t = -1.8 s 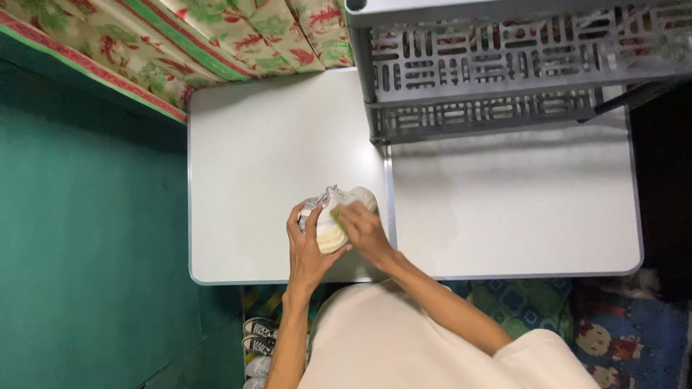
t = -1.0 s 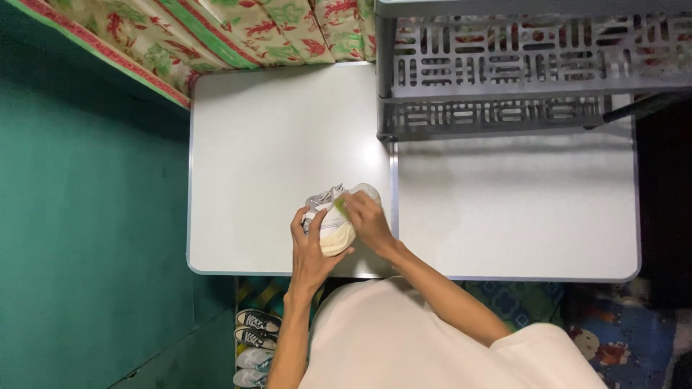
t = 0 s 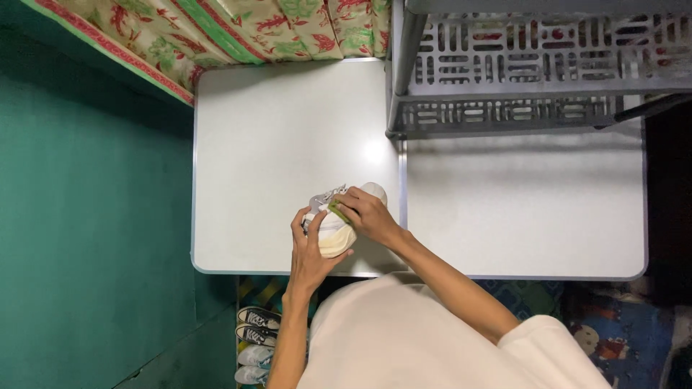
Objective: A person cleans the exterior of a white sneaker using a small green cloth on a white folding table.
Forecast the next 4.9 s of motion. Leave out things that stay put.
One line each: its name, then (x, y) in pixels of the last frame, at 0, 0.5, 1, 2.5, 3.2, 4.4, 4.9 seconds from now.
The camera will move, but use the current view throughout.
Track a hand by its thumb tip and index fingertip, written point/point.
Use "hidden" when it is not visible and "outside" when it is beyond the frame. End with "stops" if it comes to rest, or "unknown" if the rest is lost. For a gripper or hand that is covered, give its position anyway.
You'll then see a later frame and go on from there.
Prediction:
white sneaker: (341, 219) (327, 220) (326, 220) (349, 215) stops
small green cloth: (338, 210) (350, 204) (342, 214) (368, 203) (376, 196) (351, 211) (343, 203)
left hand: (351, 253)/(324, 211) (333, 255)/(304, 214) (325, 255)/(305, 212) (350, 252)/(339, 209) (348, 253)/(340, 211) (351, 248)/(340, 205) (348, 252)/(335, 211)
right hand: (339, 207)/(334, 197) (352, 206)/(351, 197) (345, 220)/(346, 208) (366, 215)/(367, 197) (381, 200)/(375, 194) (354, 213)/(350, 202) (348, 206)/(342, 196)

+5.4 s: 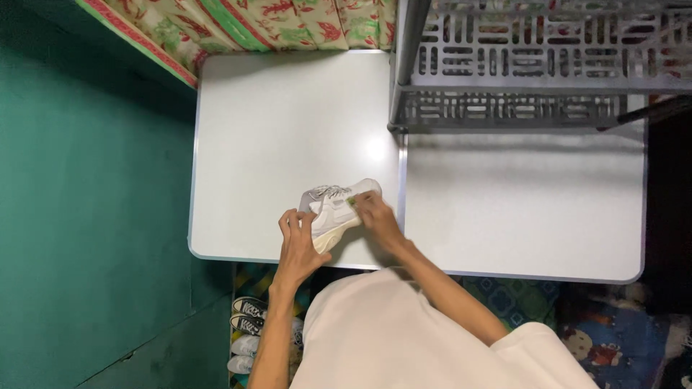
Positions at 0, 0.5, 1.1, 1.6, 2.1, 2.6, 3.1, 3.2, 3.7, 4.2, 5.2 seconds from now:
white sneaker: (338, 212) (341, 207) (355, 198) stops
small green cloth: (353, 201) (355, 200) (382, 189) (380, 190) (361, 204) (383, 188) (370, 197) (369, 199) (397, 185) (384, 195) (370, 197)
left hand: (326, 256)/(314, 215) (333, 225)/(319, 214) (345, 214)/(334, 203) (347, 217)/(337, 208) (350, 220)/(340, 210) (348, 221)/(338, 209) (345, 217)/(336, 207) stops
right hand: (358, 208)/(354, 197) (359, 207)/(355, 194) (384, 194)/(380, 184) (384, 196)/(380, 192) (365, 204)/(363, 195) (388, 193)/(385, 181) (375, 204)/(372, 191) (374, 204)/(372, 193) (402, 185)/(400, 174) (389, 197)/(385, 186) (374, 200)/(371, 188)

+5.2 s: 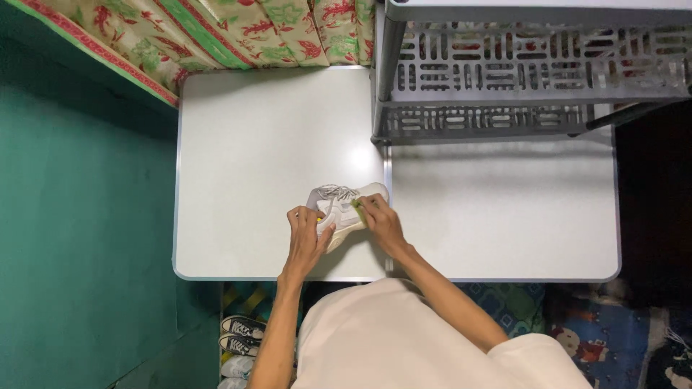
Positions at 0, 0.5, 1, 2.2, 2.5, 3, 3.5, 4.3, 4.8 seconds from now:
white sneaker: (345, 211) (344, 212) (346, 211) (320, 209) (317, 208) stops
small green cloth: (358, 207) (363, 205) (381, 194) (342, 195) (338, 198) (349, 195) (320, 196) (312, 205) (358, 191)
left hand: (334, 227)/(323, 216) (335, 230)/(325, 218) (331, 227)/(321, 217) (304, 218)/(297, 208) (301, 217)/(294, 205) (300, 218)/(293, 206) (301, 217)/(295, 204) (298, 210)/(294, 204) (290, 207)/(287, 199)
right hand: (362, 210)/(358, 198) (367, 205)/(367, 194) (385, 199)/(382, 190) (344, 201)/(343, 192) (340, 204)/(338, 194) (353, 198)/(351, 188) (322, 203)/(321, 191) (315, 213)/(313, 197) (360, 192)/(361, 185)

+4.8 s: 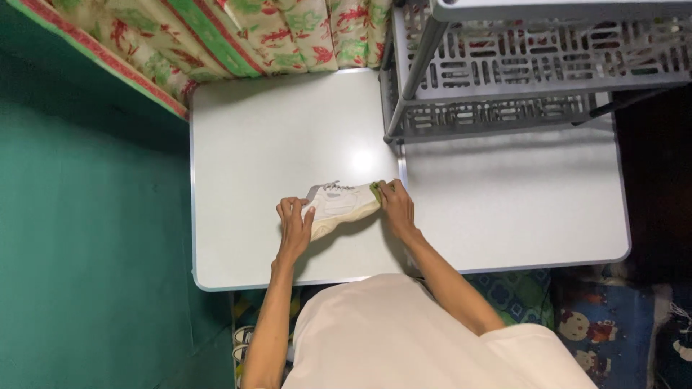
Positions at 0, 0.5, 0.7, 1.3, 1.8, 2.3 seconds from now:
small green cloth: (376, 190) (360, 204) (377, 191) (373, 192) (343, 199) (331, 202)
right hand: (378, 191)/(378, 184) (366, 209)/(361, 197) (382, 195)/(380, 185) (374, 191)/(372, 185) (345, 205)/(344, 196) (335, 208)/(331, 196)

